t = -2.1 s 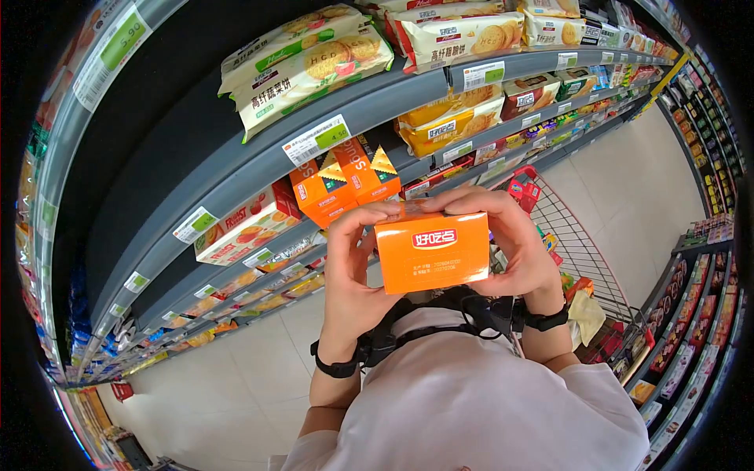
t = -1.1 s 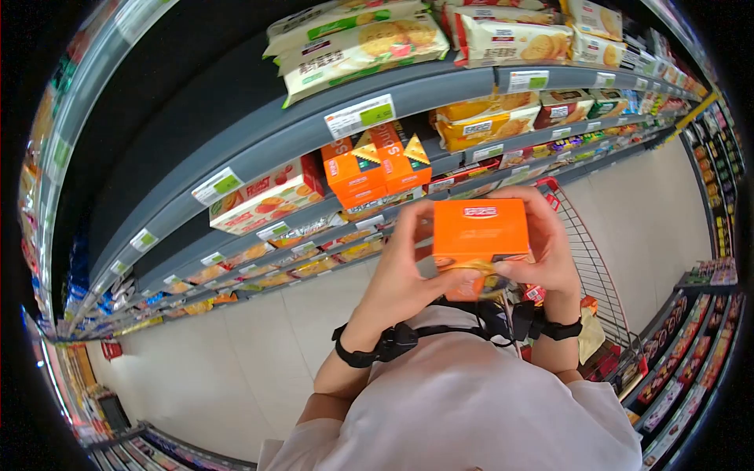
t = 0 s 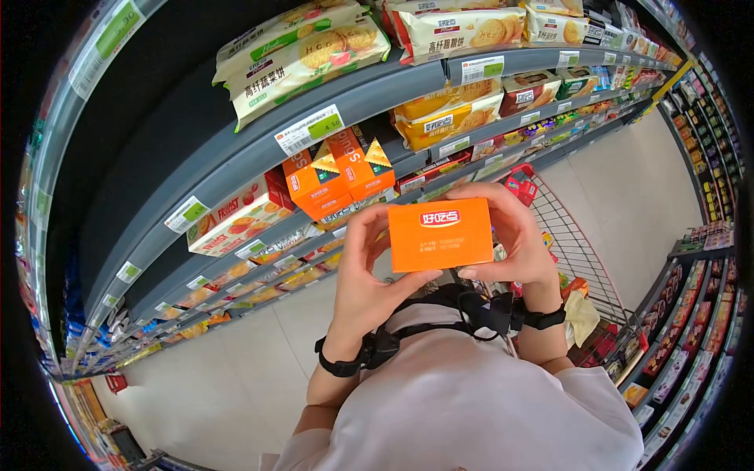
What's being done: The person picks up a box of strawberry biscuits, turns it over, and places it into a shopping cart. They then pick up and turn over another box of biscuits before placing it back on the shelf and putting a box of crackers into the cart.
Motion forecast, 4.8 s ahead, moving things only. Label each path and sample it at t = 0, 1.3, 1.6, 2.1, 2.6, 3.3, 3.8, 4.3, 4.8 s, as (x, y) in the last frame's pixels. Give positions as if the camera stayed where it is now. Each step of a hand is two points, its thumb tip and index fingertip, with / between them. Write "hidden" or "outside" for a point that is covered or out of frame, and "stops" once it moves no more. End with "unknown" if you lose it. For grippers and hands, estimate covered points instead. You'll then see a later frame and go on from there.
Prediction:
orange cracker box: (441, 234) (451, 226) (462, 231) (396, 162) (363, 161) stops
orange cracker box: (575, 288) (575, 288) (575, 288) (575, 288) (575, 288) (575, 288) (575, 288) (571, 297) (595, 270)
left hand: (439, 274)/(393, 206) (449, 254)/(415, 198) (442, 255)/(433, 206) (368, 212)/(389, 182) (297, 181)/(289, 171) (358, 199)/(309, 183) (524, 265)/(526, 234) (541, 297)/(542, 277) (582, 278)/(566, 257)
right hand: (462, 278)/(457, 193) (466, 249)/(464, 192) (517, 199)/(477, 173) (432, 167)/(419, 168) (365, 153)/(380, 135) (393, 161)/(399, 151) (551, 285)/(545, 282) (555, 313)/(550, 310) (579, 301)/(569, 290)

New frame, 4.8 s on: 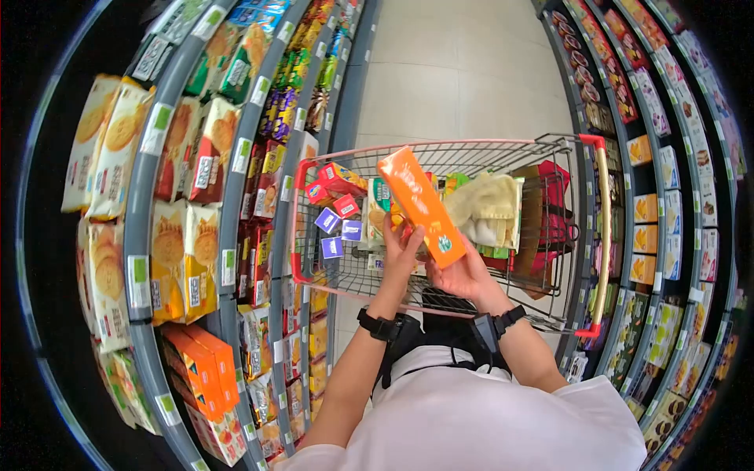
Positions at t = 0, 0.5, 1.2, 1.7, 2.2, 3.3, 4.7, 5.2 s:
orange cracker box: (422, 206) (326, 346) outside outside outside (232, 448) (225, 458) (226, 454)
left hand: (420, 228)/(395, 213) (359, 348)/(292, 312) (264, 466)/(211, 433) (247, 468)/(208, 462) (248, 459)/(209, 451) (266, 439)/(232, 423) (262, 447)/(225, 433) (261, 449)/(224, 430)
right hand: (457, 230)/(432, 238) (355, 282)/(333, 288) (252, 454)/(212, 430) (240, 455)/(205, 448) (245, 447)/(205, 435) (273, 426)/(235, 403) (264, 437)/(226, 417) (271, 435)/(230, 408)

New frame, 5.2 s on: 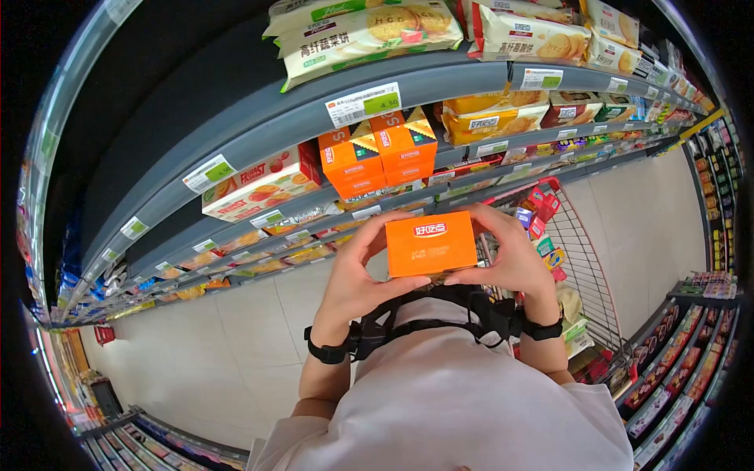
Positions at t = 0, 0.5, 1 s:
orange cracker box: (430, 244) (474, 236) (496, 240)
left hand: (428, 284)/(410, 215) (452, 304)/(459, 280) (480, 302)/(509, 278)
right hand: (451, 286)/(454, 217) (518, 184)/(503, 170) (533, 189)/(502, 178)

